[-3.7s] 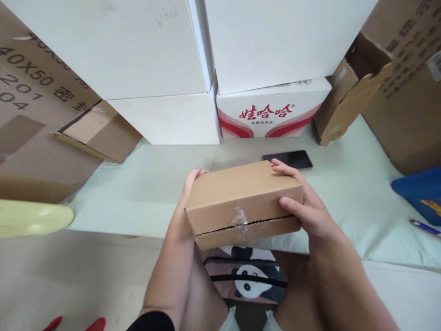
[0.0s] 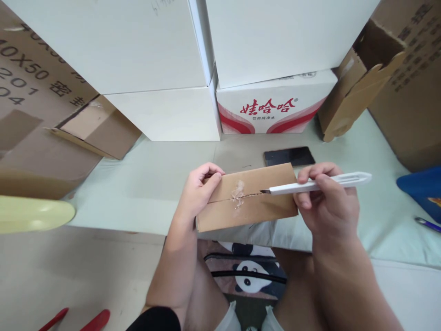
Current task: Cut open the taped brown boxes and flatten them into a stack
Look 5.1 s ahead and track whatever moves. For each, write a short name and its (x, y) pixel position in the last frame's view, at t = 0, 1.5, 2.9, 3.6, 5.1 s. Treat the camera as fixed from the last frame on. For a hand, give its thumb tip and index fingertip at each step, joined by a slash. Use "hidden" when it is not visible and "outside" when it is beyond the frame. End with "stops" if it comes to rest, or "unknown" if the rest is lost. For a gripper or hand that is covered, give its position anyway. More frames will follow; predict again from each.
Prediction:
white utility knife: (317, 184) (293, 194) (281, 192) (279, 191) (309, 189)
left hand: (221, 174)/(222, 178) (222, 174)/(222, 178) (233, 198)/(243, 187) (233, 199)/(243, 187) (214, 200)/(230, 181)
right hand: (311, 173)/(315, 181) (273, 193)/(276, 194) (264, 192)/(269, 195) (260, 191)/(265, 193) (290, 189)/(299, 191)

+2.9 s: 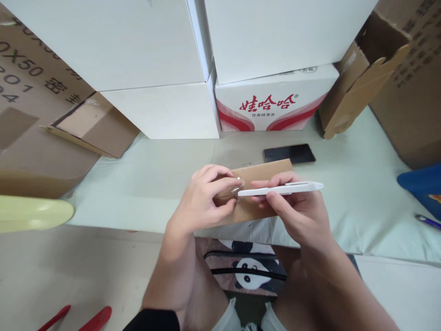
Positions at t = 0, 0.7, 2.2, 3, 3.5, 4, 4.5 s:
small taped brown cardboard box: (247, 193) (246, 193) (246, 193) (250, 190) (258, 201) (255, 190) (254, 187)
white utility knife: (280, 189) (278, 189) (309, 187) (375, 188) (383, 199) (373, 195) (326, 163)
left hand: (232, 196)/(241, 185) (232, 197)/(242, 185) (212, 198)/(229, 179) (204, 198)/(213, 177) (229, 218)/(233, 188) (228, 196)/(222, 177) (218, 173)/(216, 175)
right hand: (263, 189)/(269, 192) (259, 188)/(264, 191) (290, 187)/(299, 188) (376, 190)/(387, 184) (407, 190)/(402, 186) (383, 186)/(384, 183) (308, 164)/(312, 162)

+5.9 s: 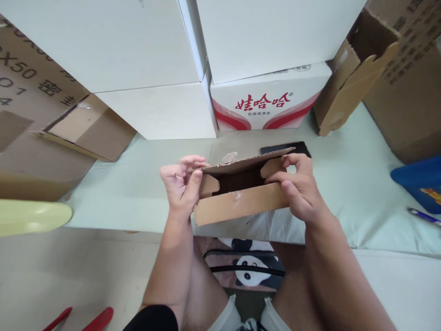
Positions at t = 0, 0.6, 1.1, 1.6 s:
small taped brown cardboard box: (244, 188) (245, 189) (246, 189) (254, 188)
left hand: (203, 175)/(189, 177) (206, 188)/(226, 188) (202, 192)/(221, 195) (202, 187)/(208, 193)
right hand: (282, 180)/(264, 184) (290, 182)/(265, 185) (303, 188)/(273, 189) (327, 182)/(295, 181)

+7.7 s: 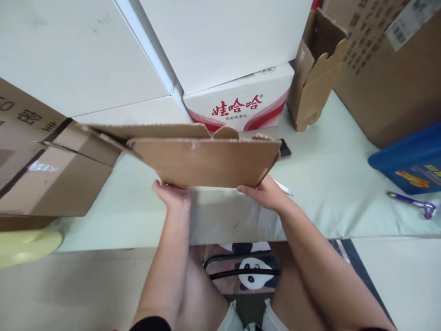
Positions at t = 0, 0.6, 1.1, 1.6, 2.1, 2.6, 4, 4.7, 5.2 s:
small taped brown cardboard box: (200, 156) outside (430, 47) (360, 69) (341, 63) (329, 61) (350, 97) stops
small brown cardboard box with tabbed flaps: (55, 184) (55, 184) (55, 184) (55, 184) (55, 184) (55, 184) (55, 184) (55, 184) (54, 207)
left hand: (154, 175)/(168, 170) (166, 175)/(169, 169) (270, 160)/(259, 154) (358, 130)/(343, 128) (328, 103)/(323, 99) (321, 98)/(313, 94) (160, 185)/(155, 200) (73, 223)/(84, 236) (61, 232)/(73, 243)
right hand: (236, 188)/(236, 185) (382, 136)/(382, 125) (355, 135)/(351, 123) unknown

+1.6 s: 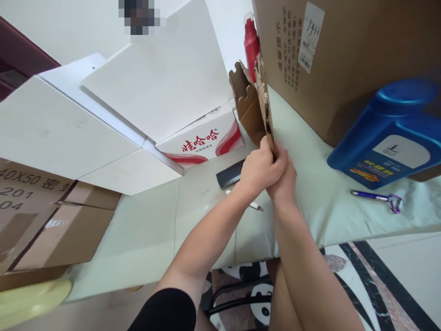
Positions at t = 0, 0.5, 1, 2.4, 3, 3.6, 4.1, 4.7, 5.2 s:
small taped brown cardboard box: (265, 106) (258, 100) (256, 97) (275, 129) stops
small brown cardboard box with tabbed flaps: (62, 235) (62, 235) (62, 235) (62, 235) (62, 235) (68, 257) (111, 244) (163, 262) (198, 280)
left hand: (284, 149)/(276, 148) (265, 128)/(263, 124) (263, 122)/(256, 121) (143, 225)/(140, 239) (74, 272)/(83, 283) (65, 281)/(75, 291) outside outside (132, 311)/(127, 294)

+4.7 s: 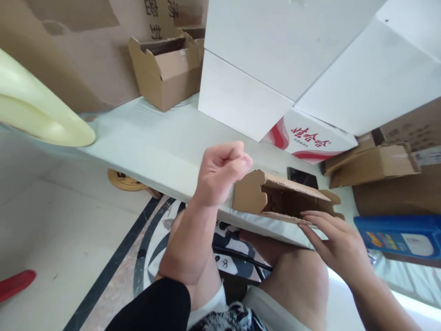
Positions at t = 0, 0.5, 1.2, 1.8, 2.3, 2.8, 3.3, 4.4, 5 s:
small brown cardboard box with tabbed flaps: (284, 198) (314, 226) (320, 225) (313, 225) (316, 227) (306, 228) (301, 219) (298, 226) (294, 221)
left hand: (257, 159)/(223, 178) (296, 217)/(304, 205) (317, 226)/(309, 210) (310, 223)/(297, 205) (302, 213)/(291, 195) (299, 220)/(299, 201) (301, 203)/(286, 188) (299, 213)/(284, 204) (297, 210)/(283, 199)
right hand: (301, 223)/(301, 222) (317, 251)/(319, 252) (322, 260)/(328, 260) (323, 268)/(318, 264) (340, 291)/(330, 278) (357, 270)/(350, 260) (335, 264)/(331, 243) (333, 259)/(332, 248) (327, 252)/(327, 237)

